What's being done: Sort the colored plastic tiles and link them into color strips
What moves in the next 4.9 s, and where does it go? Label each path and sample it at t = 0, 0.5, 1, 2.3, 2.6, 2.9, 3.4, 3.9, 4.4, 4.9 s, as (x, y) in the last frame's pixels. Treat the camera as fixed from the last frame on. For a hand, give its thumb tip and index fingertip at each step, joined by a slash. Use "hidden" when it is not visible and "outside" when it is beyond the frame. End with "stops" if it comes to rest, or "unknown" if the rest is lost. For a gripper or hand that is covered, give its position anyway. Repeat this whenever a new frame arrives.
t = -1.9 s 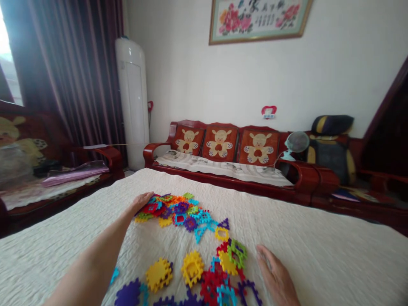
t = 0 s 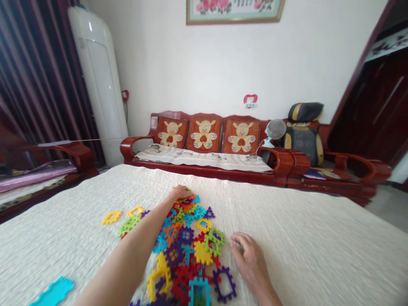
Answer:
pile of colored plastic tiles: hidden (173, 254) (173, 260) (177, 259) (171, 272) (172, 260) (174, 251) (181, 244) (185, 239) (188, 237)
yellow frame tile: (112, 218) (112, 218) (152, 209) hidden hidden hidden hidden hidden hidden hidden
solid turquoise tile: (54, 292) (54, 292) (54, 292) (52, 295) (101, 259) (113, 253) hidden hidden hidden hidden
right hand: (234, 243)/(231, 239) (234, 242)/(231, 238) (234, 243)/(231, 238) outside/(218, 270) outside/(196, 277) outside/(179, 279) (155, 295)/(162, 262) outside/(138, 281) (155, 304)/(158, 272) (224, 237)/(222, 226)

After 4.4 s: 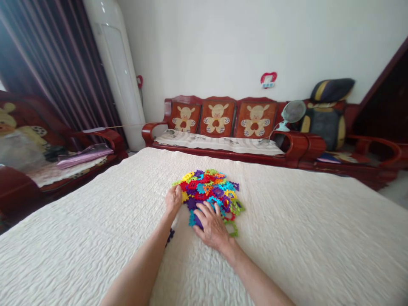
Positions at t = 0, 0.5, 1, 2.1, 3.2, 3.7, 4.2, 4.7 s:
purple triangle tile: (235, 186) (235, 186) (235, 186) (235, 186) (235, 186) (235, 186) (235, 177) (234, 166)
left hand: (179, 186)/(183, 190) (215, 188)/(217, 185) unknown
right hand: (195, 226)/(194, 212) (238, 197)/(236, 191) (235, 200)/(232, 195) (234, 206)/(232, 200) (219, 208)/(216, 198) (239, 191)/(234, 185) (239, 189)/(237, 181) (240, 184)/(235, 178)

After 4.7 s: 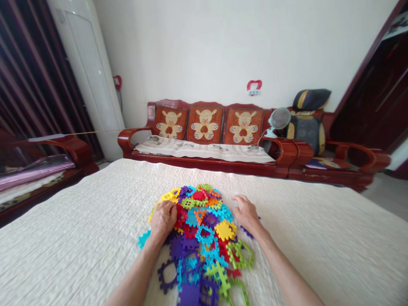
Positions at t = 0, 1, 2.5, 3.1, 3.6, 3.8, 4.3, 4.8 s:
purple window tile: hidden (213, 194) (268, 221) stops
purple arch frame tile: (210, 220) (210, 220) (211, 218) (234, 211) (249, 219) (250, 218) (255, 213) (255, 213)
right hand: (237, 208)/(231, 199) (218, 197)/(215, 192) (213, 226)/(205, 211) (236, 208)/(234, 203) (245, 232)/(239, 224) (248, 229)/(241, 224) (239, 226)/(233, 223) (237, 232)/(228, 226)

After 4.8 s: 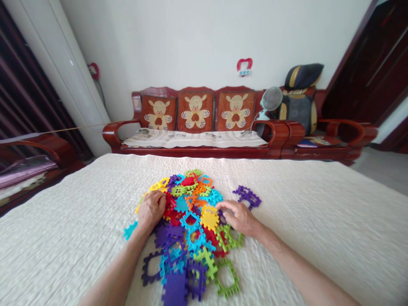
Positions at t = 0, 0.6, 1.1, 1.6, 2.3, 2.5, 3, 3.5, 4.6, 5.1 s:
small purple tile: (222, 217) (222, 213) (239, 195) hidden hidden hidden hidden hidden hidden hidden
solid purple tile: hidden hidden hidden (173, 181) (173, 182) (172, 184) (189, 188) (195, 200) stops
purple frame tile: hidden hidden hidden hidden hidden hidden hidden hidden (173, 183) (167, 175)
left hand: (164, 197)/(167, 198) (164, 197)/(167, 198) (163, 196)/(167, 198) (163, 190)/(167, 186) (174, 185)/(174, 178) (175, 187)/(175, 179) (191, 194)/(193, 172) (167, 182)/(172, 173) (175, 187)/(181, 181) (164, 180)/(168, 171)
right hand: (226, 214)/(217, 209) (227, 215)/(219, 206) (243, 193)/(238, 188) (223, 206)/(218, 203) (221, 207)/(218, 206) (222, 207)/(218, 206) (225, 205)/(221, 200) (222, 206)/(218, 204) stops

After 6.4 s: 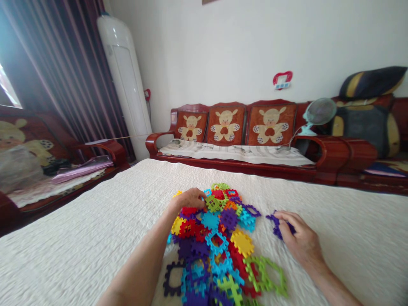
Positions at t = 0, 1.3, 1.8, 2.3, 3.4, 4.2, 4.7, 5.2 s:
solid purple tile: (229, 219) (233, 218) (220, 197) (256, 197) stops
purple window tile: (201, 205) (270, 235) stops
left hand: (201, 205)/(205, 204) (231, 219)/(229, 214) (225, 195)/(222, 197) (197, 211)/(202, 210) (202, 200)/(201, 201) (191, 213)/(190, 202) (196, 215)/(192, 202) (190, 196)/(189, 192)
right hand: (282, 221)/(276, 216) (290, 219)/(284, 214) (291, 218)/(285, 213) (292, 219)/(287, 213) (295, 218)/(290, 213) (292, 218)/(288, 213) (291, 219)/(287, 214) (301, 217)/(298, 211)

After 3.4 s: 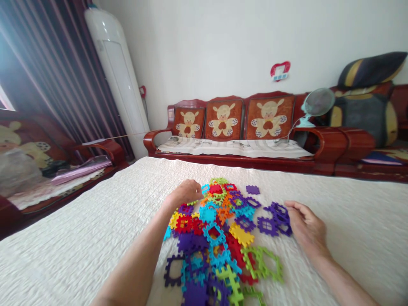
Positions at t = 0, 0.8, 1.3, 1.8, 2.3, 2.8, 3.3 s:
left hand: (201, 195)/(200, 196) (190, 208)/(189, 198) (195, 209)/(191, 197) (188, 191)/(188, 187) (209, 199)/(209, 188) (209, 184)/(208, 177) (216, 217)/(223, 210)
right hand: (291, 209)/(288, 204) (289, 209)/(285, 204) (288, 210)/(285, 205) (298, 208)/(295, 202) (303, 207)/(302, 203) stops

